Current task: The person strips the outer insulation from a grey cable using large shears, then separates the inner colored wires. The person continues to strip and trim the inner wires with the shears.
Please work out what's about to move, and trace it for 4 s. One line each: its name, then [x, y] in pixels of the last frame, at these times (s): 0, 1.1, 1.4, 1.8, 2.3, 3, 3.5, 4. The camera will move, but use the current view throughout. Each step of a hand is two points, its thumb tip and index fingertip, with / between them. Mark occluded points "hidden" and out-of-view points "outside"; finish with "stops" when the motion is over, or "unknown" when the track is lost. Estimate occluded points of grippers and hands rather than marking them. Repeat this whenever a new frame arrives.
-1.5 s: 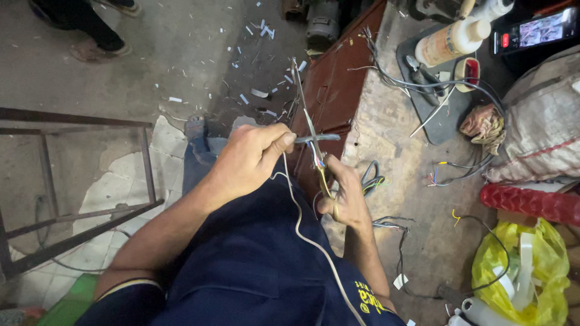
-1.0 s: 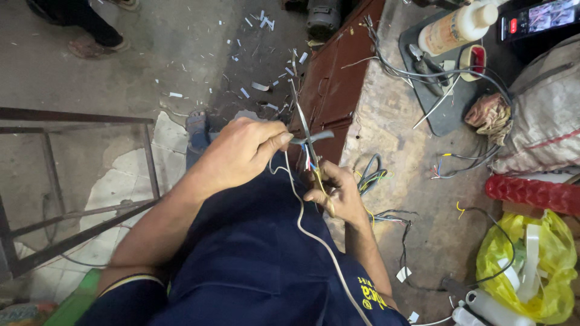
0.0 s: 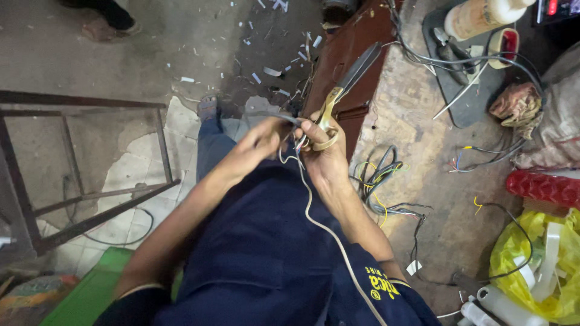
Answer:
grey multi-core cable: [279, 116] [242, 101] [242, 99] [261, 83] [219, 74] [214, 107] [212, 138] [212, 137]
large brass-handled shears: [337, 94] [330, 97] [331, 97] [295, 161] [352, 131] [319, 162] [317, 166] [318, 168]
left hand: [279, 135]/[289, 119] [279, 119]/[276, 117] [279, 126]/[277, 123] [280, 104]/[282, 100] [267, 92]/[265, 86] [282, 116]/[272, 110] [287, 130]/[280, 125] [291, 128]/[286, 124]
right hand: [302, 115]/[311, 108] [283, 146]/[295, 125] [309, 144]/[306, 133] [342, 162]/[311, 130] [349, 127]/[333, 131] [306, 164]/[305, 170] stops

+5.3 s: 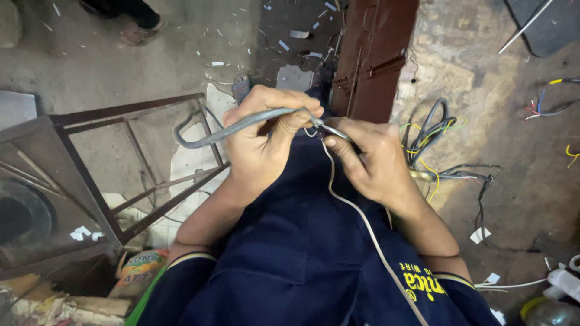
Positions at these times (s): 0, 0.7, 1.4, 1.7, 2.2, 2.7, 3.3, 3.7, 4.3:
grey multi-core cable: [231, 129] [245, 134] [254, 146] [262, 159] [268, 171] [261, 158] [262, 166] [270, 178] [280, 183]
large brass-handled shears: [349, 140] [358, 144] [358, 145] [358, 143] [365, 153] [355, 146] [363, 155] [361, 156] [366, 160]
left hand: [304, 111]/[298, 106] [313, 122]/[304, 114] [328, 123]/[315, 117] [325, 122]/[313, 123] [321, 127]/[319, 129] [314, 128]/[304, 125] [309, 130]/[306, 130] [317, 137]/[317, 140] [332, 139]/[329, 141]
right hand: [328, 139]/[328, 125] [333, 146]/[339, 153] [337, 147]/[334, 153] [337, 145]/[341, 160] [336, 149]/[344, 152] [333, 142]/[345, 148] [338, 155]/[339, 161] [339, 158]/[343, 162] [340, 161]/[350, 163]

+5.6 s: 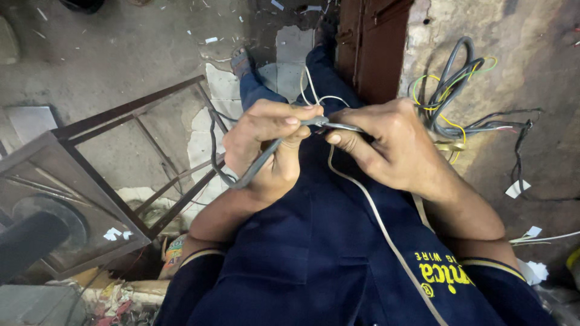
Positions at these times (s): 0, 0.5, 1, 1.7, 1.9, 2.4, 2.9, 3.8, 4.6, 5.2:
grey multi-core cable: [254, 169] [266, 181] [272, 184] [258, 154] [249, 141] [263, 179] [237, 148] [244, 120] [267, 69] [264, 64]
large brass-handled shears: [361, 131] [363, 133] [367, 132] [356, 120] [360, 118] [363, 130] [373, 100] [376, 127] [504, 17] [505, 43]
left hand: [300, 120]/[290, 118] [319, 120]/[309, 127] [324, 124]/[314, 127] [299, 109]/[283, 110] [293, 111]/[275, 110] [302, 110]/[295, 122] [302, 123]/[288, 121] [309, 120]/[303, 116] [299, 94]/[296, 83] [308, 81]/[303, 72]
right hand: [330, 137]/[329, 127] [333, 141]/[351, 144] [338, 139]/[349, 141] [328, 122]/[334, 125] [324, 147]/[337, 109] [324, 139]/[330, 137] [331, 110]/[338, 105] [321, 153]/[320, 132] outside [306, 163]/[315, 119]

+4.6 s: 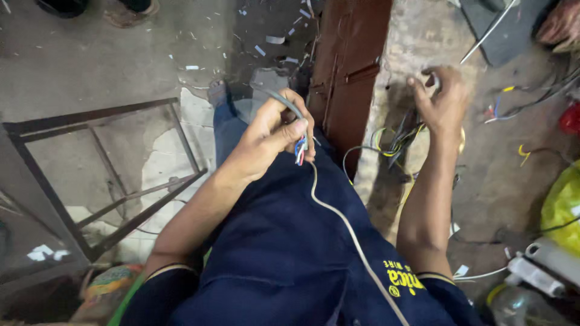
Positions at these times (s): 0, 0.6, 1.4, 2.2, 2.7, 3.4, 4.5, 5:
grey multi-core cable: [281, 99] [278, 95] [279, 103] [260, 103] [265, 102] [273, 102] [271, 111] [270, 109]
large brass-handled shears: [440, 104] [447, 116] stops
left hand: [303, 123]/[301, 115] [311, 115]/[307, 108] [303, 144]/[299, 110] [290, 118]/[286, 103] [293, 116]/[282, 101] [303, 143]/[299, 115] [305, 157]/[316, 111] [303, 161]/[317, 112]
right hand: [408, 82]/[426, 72] [300, 180]/[315, 144] [315, 140]/[314, 150] [303, 123]/[299, 143] [292, 129]/[294, 134] [302, 136]/[308, 134] [307, 122]/[305, 137] [303, 137]/[310, 141]

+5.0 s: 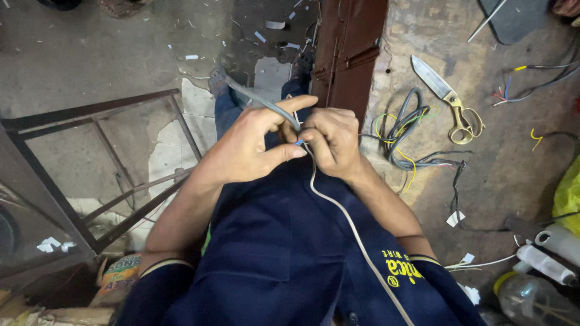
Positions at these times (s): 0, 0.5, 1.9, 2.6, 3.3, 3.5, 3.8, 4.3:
grey multi-core cable: [261, 100] [265, 96] [252, 103] [257, 92] [270, 111] [259, 100] [236, 96] [221, 122]
large brass-handled shears: [451, 98] [451, 98] [556, 92] [344, 113] [343, 140] [338, 119] [361, 136] [351, 155]
left hand: [300, 154]/[312, 100] [301, 137]/[304, 116] [256, 107]/[253, 102] [286, 102]/[280, 103] [266, 122]/[277, 124] [288, 116]/[284, 111] [282, 118]/[280, 109] [297, 136]/[297, 131]
right hand: [298, 128]/[306, 132] [397, 84]/[393, 82] [532, 75]/[548, 60] [293, 120]/[304, 119] [297, 142]/[298, 155] [302, 123]/[299, 135] [364, 128]/[333, 136] [326, 156]/[330, 160]

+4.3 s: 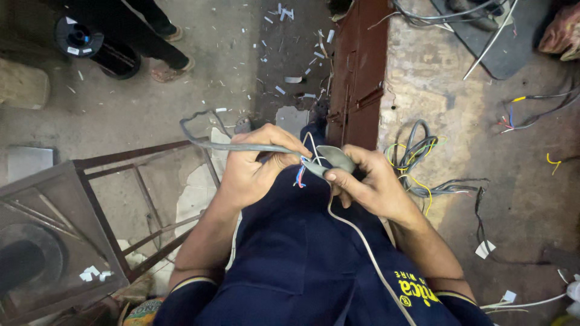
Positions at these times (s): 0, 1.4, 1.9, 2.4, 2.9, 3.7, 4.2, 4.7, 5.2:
grey multi-core cable: [237, 147] [259, 183] [268, 173] [269, 182] [265, 187] [272, 187] [280, 203] [282, 194] [274, 193]
large brass-handled shears: [337, 163] [378, 198] [375, 185] [389, 189] [394, 191] [387, 192] [398, 211] [390, 197] [390, 197]
left hand: [299, 154]/[299, 151] [311, 165]/[307, 164] [312, 164]/[302, 161] [314, 169]/[315, 170] [319, 180]/[315, 174] [328, 177]/[317, 174] [324, 178]/[319, 183] [328, 182]/[323, 176] [325, 190]/[323, 182]
right hand: [329, 173]/[333, 178] [328, 189]/[342, 184] [327, 185]/[336, 170] [342, 197]/[359, 195] [342, 198]/[361, 195] [345, 194]/[352, 196] [354, 212]/[361, 205] [343, 202]/[351, 184] [350, 203]/[347, 193]

